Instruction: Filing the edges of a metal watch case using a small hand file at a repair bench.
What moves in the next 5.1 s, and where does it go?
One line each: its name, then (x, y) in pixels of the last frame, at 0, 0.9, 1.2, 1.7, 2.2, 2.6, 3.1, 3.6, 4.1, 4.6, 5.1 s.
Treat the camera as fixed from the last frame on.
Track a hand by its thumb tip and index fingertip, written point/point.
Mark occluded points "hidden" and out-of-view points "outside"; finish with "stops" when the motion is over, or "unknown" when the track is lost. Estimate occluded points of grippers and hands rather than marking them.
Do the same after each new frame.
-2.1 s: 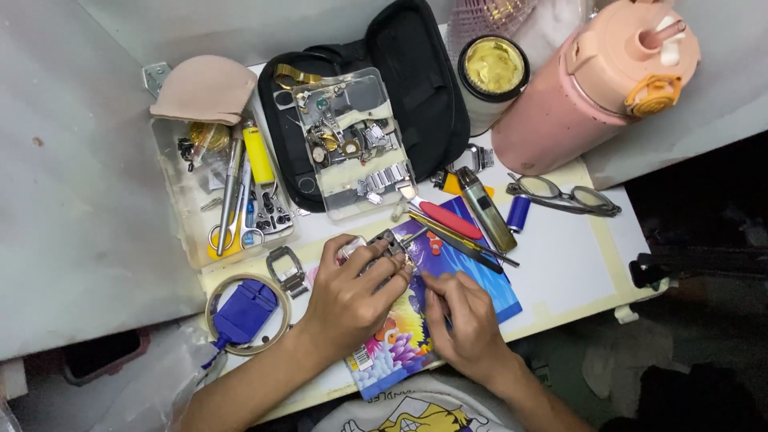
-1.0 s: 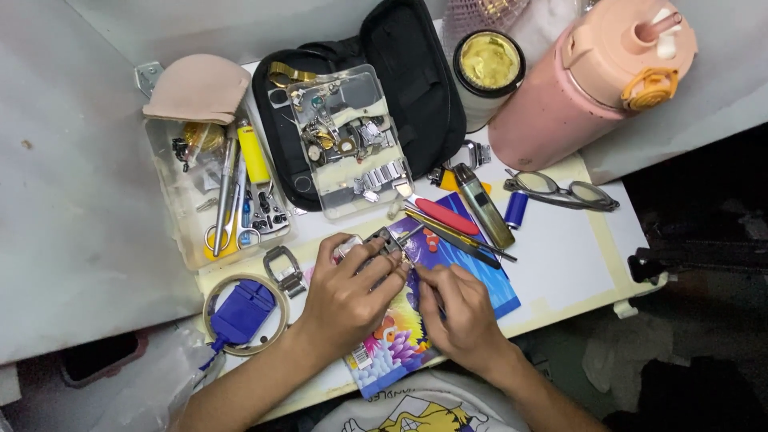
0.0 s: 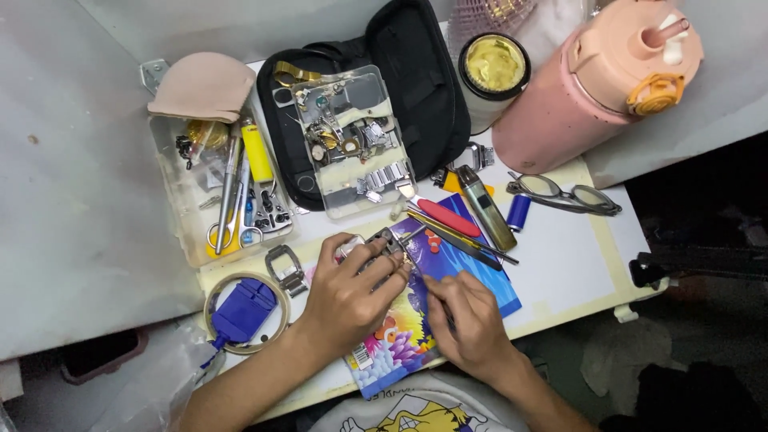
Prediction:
small metal hand file: (434, 294) (430, 287) (428, 283) (435, 291) (432, 292) (431, 287) (429, 287) (425, 282) (425, 276) (425, 279) (434, 285)
right hand: (427, 299)/(425, 288) (424, 294)/(420, 279) (422, 290)/(419, 276) (426, 300)/(424, 284) (424, 298)/(422, 285) (424, 293)/(421, 281) (424, 294)/(422, 281) (421, 290)/(416, 273) (419, 284)/(414, 270) (420, 286)/(418, 274) (428, 292)/(427, 278)

